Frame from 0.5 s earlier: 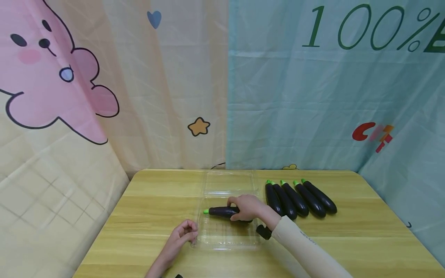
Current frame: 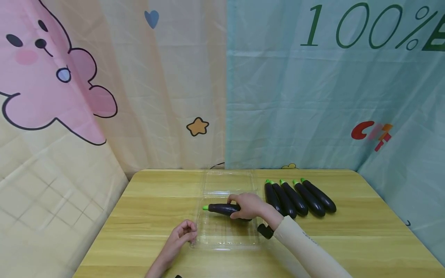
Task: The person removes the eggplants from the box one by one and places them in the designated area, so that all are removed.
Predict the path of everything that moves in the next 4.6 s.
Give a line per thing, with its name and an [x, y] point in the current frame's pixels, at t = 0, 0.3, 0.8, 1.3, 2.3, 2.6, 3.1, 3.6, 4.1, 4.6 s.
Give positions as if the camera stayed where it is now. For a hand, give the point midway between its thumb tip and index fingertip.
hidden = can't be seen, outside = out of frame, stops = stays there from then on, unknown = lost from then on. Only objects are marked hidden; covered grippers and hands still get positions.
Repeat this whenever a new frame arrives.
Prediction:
dark purple eggplant with green stem: [228, 210] [228, 210] [228, 207] [227, 207] [227, 204] [228, 201] [232, 196] [237, 193] [241, 190] [249, 187]
right hand: [228, 213] [228, 212] [227, 210] [227, 209] [225, 207] [226, 204] [230, 199] [235, 194] [239, 193] [247, 189]

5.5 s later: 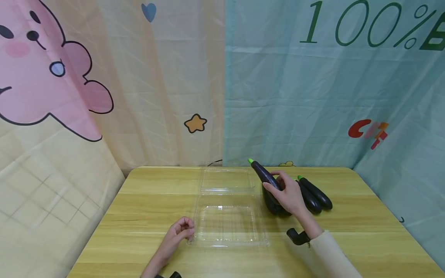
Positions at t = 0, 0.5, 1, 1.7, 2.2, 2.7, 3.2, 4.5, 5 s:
dark purple eggplant with green stem: [268, 178] [280, 175] [293, 172] [315, 170] [324, 174] [326, 182] [326, 187] stops
right hand: [266, 180] [279, 176] [292, 174] [315, 171] [325, 173] [328, 182] [329, 187] [331, 192] [331, 192]

